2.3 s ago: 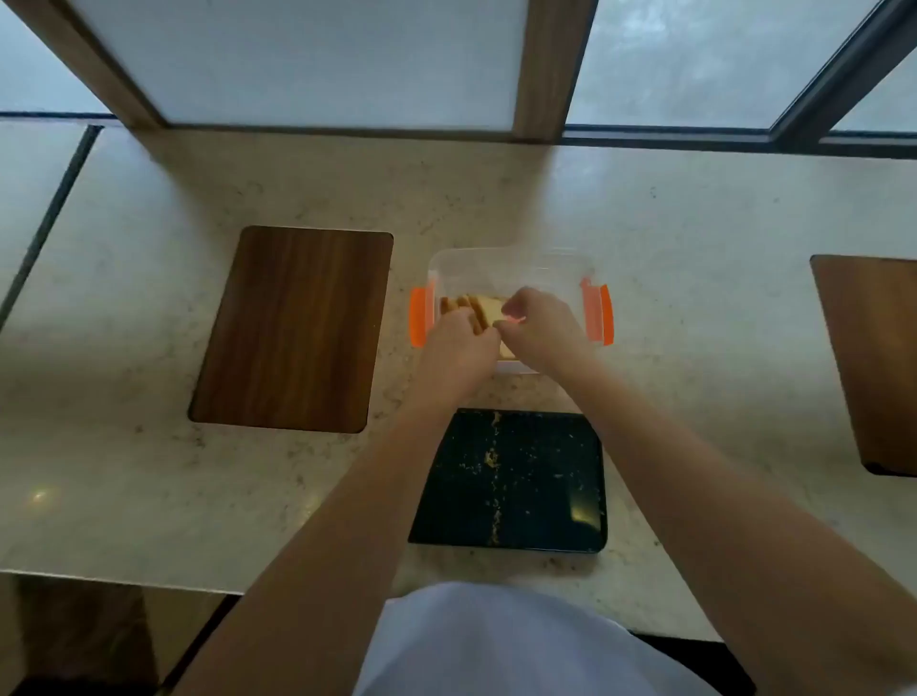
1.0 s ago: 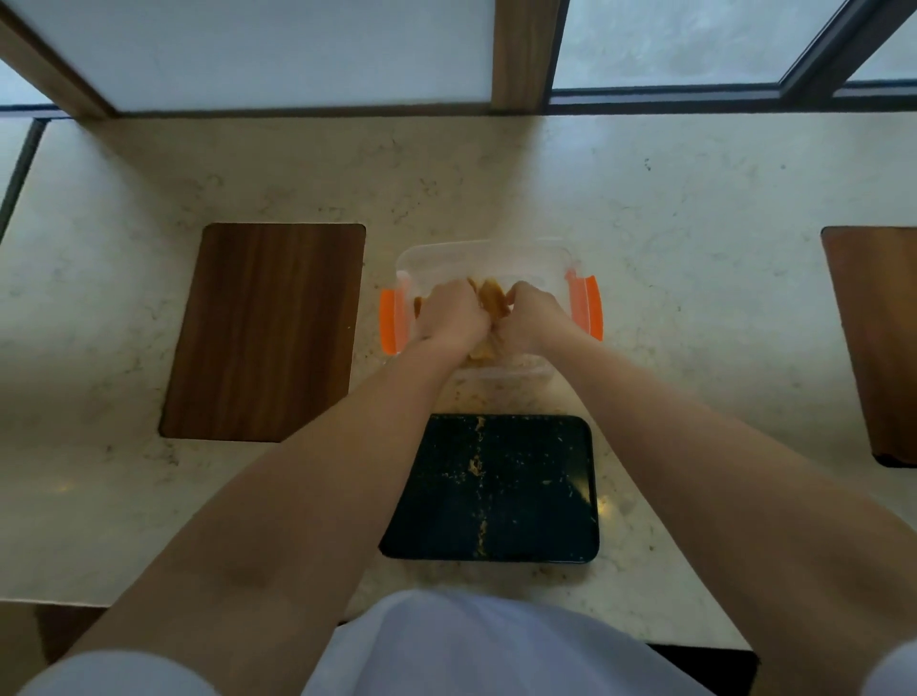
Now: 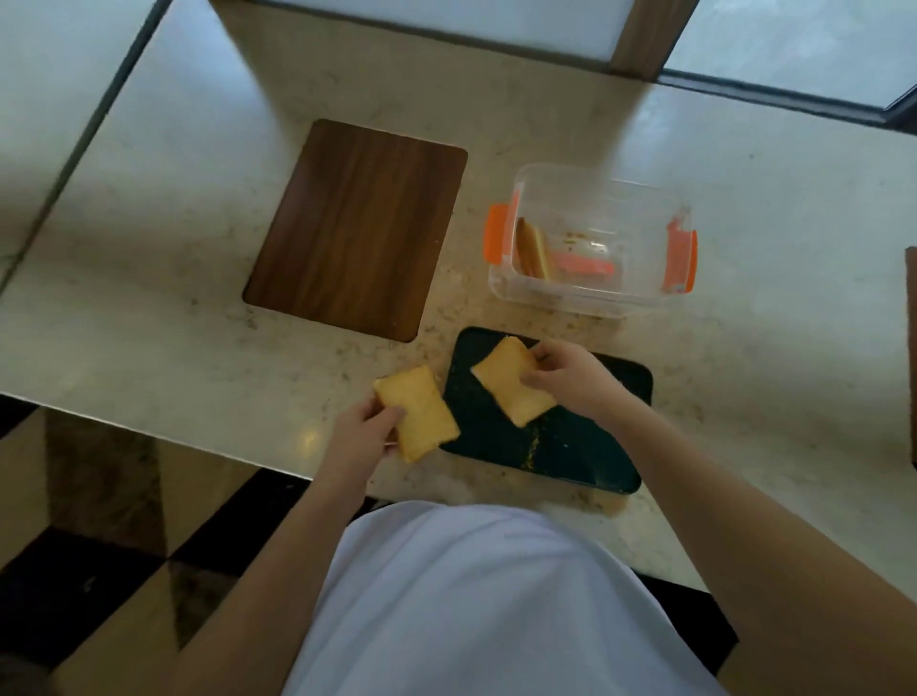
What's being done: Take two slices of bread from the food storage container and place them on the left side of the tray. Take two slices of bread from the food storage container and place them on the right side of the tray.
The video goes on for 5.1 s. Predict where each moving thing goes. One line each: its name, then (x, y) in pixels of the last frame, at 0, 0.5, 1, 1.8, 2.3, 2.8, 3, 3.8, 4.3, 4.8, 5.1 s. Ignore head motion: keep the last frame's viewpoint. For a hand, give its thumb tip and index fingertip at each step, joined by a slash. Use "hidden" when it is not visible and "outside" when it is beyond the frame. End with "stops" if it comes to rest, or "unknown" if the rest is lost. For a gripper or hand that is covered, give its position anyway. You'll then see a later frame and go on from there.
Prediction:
pale bread slice: (514, 380) (493, 368) (491, 366) (499, 362) stops
pale bread slice: (417, 412) (436, 393) (434, 380) (478, 368) (499, 397) (483, 424) stops
browned bread heel slice: (539, 253) (539, 253) (539, 253) (539, 253) (539, 253) (539, 253) (539, 253) (539, 253) (552, 244) (565, 236) (573, 231)
pale bread slice: (526, 250) (526, 250) (526, 250) (526, 250) (526, 250) (526, 250) (526, 250) (526, 250) (541, 239) (557, 229) (566, 223)
left hand: (400, 409)/(400, 399) (421, 384)/(420, 374) (419, 371)/(418, 360) (465, 368)/(453, 344) (472, 400)/(463, 385) (448, 425)/(444, 435) (444, 419)/(444, 425) (476, 387)/(470, 386) (548, 239)/(553, 260) (574, 232)/(536, 177) (580, 222)/(543, 200)
right hand: (517, 371)/(521, 354) (494, 394)/(507, 345) (508, 399)/(499, 350) (511, 374)/(512, 384) (529, 398)/(541, 387) (509, 421)/(518, 411) (511, 421)/(520, 410) (519, 402)/(536, 410) (570, 255)/(569, 267) (576, 260)/(567, 269) (581, 262)/(569, 274)

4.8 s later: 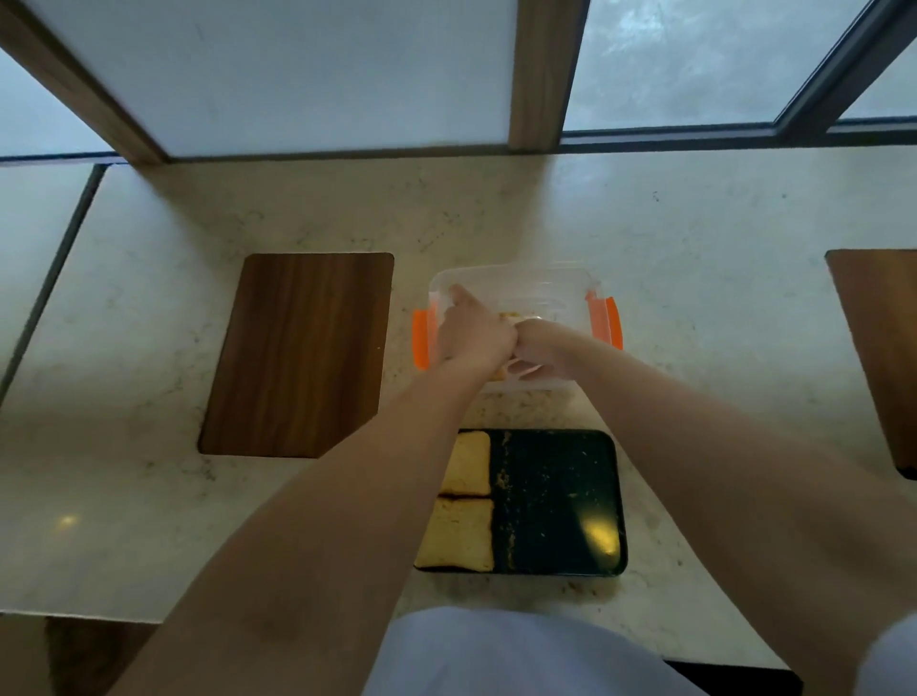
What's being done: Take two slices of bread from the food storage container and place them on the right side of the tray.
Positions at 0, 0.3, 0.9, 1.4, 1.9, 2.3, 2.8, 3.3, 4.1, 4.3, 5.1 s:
browned bread heel slice: (493, 323) (500, 316) (515, 336) (529, 303) (536, 374) (542, 436) (564, 489) (565, 488) (563, 485) (570, 476) (579, 469)
pale bread slice: (482, 320) (490, 312) (503, 338) (513, 305) (517, 377) (524, 432) (509, 490) (500, 493) (498, 496) (507, 494) (533, 489)
left hand: (494, 326)/(447, 281) (498, 315)/(460, 298) (507, 317)/(502, 342) (519, 302)/(500, 297) (530, 377)/(512, 367) (542, 437)/(517, 415) (528, 494)/(497, 467) (517, 491)/(488, 472) (517, 492)/(488, 472) (527, 495)/(497, 471) (550, 527)/(529, 465)
right hand: (506, 347)/(502, 354) (512, 347)/(505, 358) (515, 315)/(514, 345) (527, 289)/(521, 312) (532, 359)/(528, 371) (545, 433)/(533, 431) (542, 502)/(592, 475) (541, 474)/(621, 476) (541, 517)/(569, 469) (544, 504)/(576, 458) (569, 463)/(555, 485)

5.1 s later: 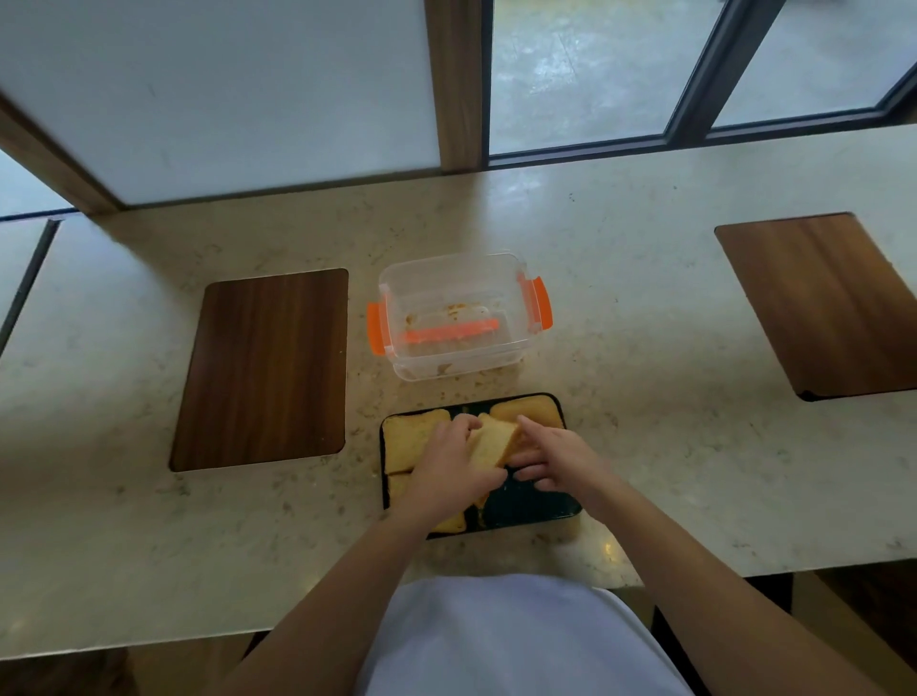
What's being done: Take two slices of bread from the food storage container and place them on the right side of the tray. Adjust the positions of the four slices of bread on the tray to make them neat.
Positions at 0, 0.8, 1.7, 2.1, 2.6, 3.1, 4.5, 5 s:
pale bread slice: (490, 445) (537, 495) (539, 486) stops
left hand: (506, 471)/(483, 424) (511, 485)/(496, 466) (520, 480)/(503, 459) (515, 455)/(484, 427) (518, 422)/(490, 414) (509, 432)/(491, 414) (390, 452)/(384, 438) (396, 453)/(397, 458)
right hand: (517, 416)/(511, 443) (556, 490)/(563, 482) (564, 492)/(569, 490) (565, 450)/(569, 431) (558, 443)/(561, 420) (555, 446)/(558, 421) (446, 464)/(456, 448) (446, 463)/(458, 449)

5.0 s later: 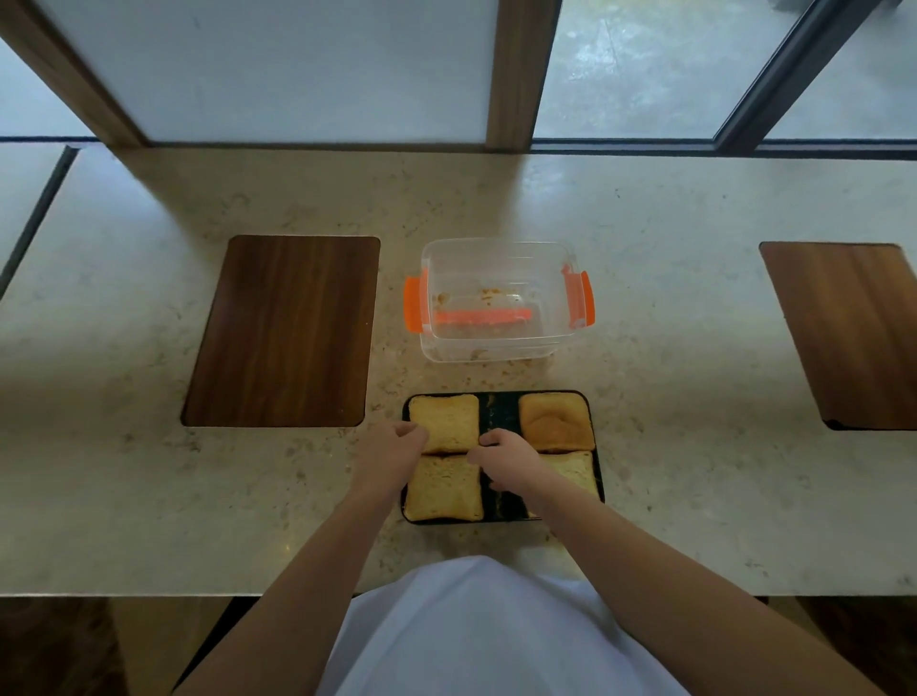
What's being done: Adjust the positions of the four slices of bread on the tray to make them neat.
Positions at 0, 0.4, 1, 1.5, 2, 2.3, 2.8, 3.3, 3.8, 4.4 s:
pale bread slice: (444, 488) (444, 488) (457, 490) (471, 492) stops
left hand: (422, 435)/(424, 440) (434, 429)/(433, 425) (438, 454)/(426, 448) (437, 454)/(435, 452) (441, 438)/(423, 420) (446, 438)/(430, 423) (439, 435)/(434, 431) (436, 430)/(429, 420) (532, 414)/(519, 403) (537, 417)/(528, 414)
right hand: (469, 450)/(479, 437) (479, 448)/(489, 435) (473, 474)/(479, 469) (484, 469)/(492, 465) (481, 444)/(488, 431) (483, 445)/(490, 428) (476, 447)/(482, 439) (486, 440)/(494, 430) (563, 431)/(582, 414) (567, 435)/(588, 418)

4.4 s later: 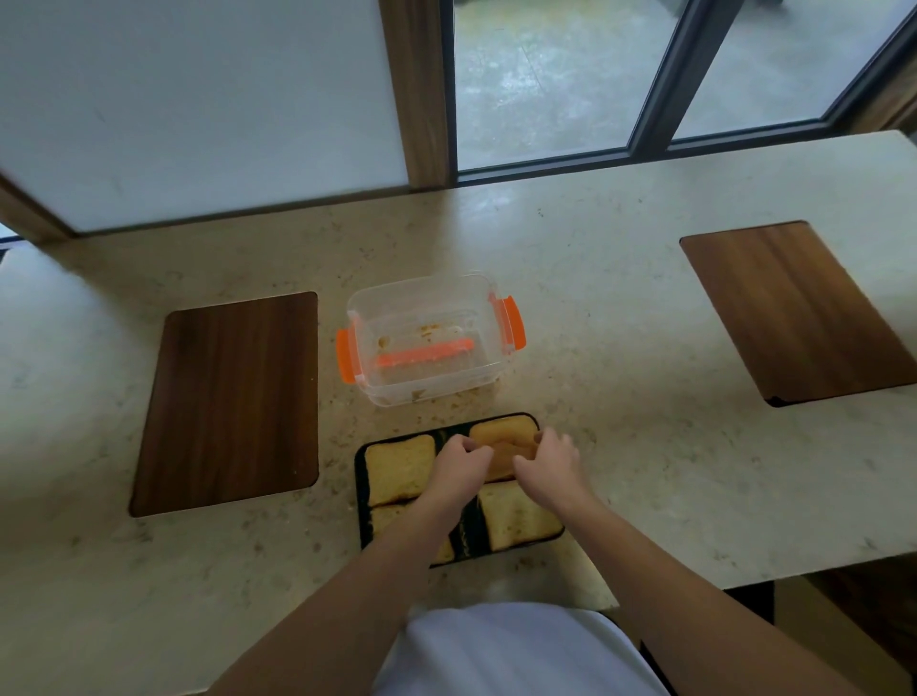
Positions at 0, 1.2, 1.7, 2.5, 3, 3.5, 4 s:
browned bread heel slice: (504, 446) (484, 451) (484, 452) (484, 452) (482, 450) (483, 451) (497, 448)
pale bread slice: (519, 514) (519, 514) (513, 513) (492, 517) (501, 516) stops
left hand: (486, 446)/(479, 444) (476, 474)/(462, 455) (500, 497)/(491, 482) (465, 486)/(463, 482) (467, 455)/(456, 448) (475, 455)/(464, 453) (487, 451)/(482, 451)
right hand: (519, 459)/(540, 437) (513, 474)/(528, 453) (524, 496)/(537, 470) (502, 496)/(516, 481) (498, 465)/(513, 448) (501, 464)/(515, 443) (515, 463)/(531, 440)

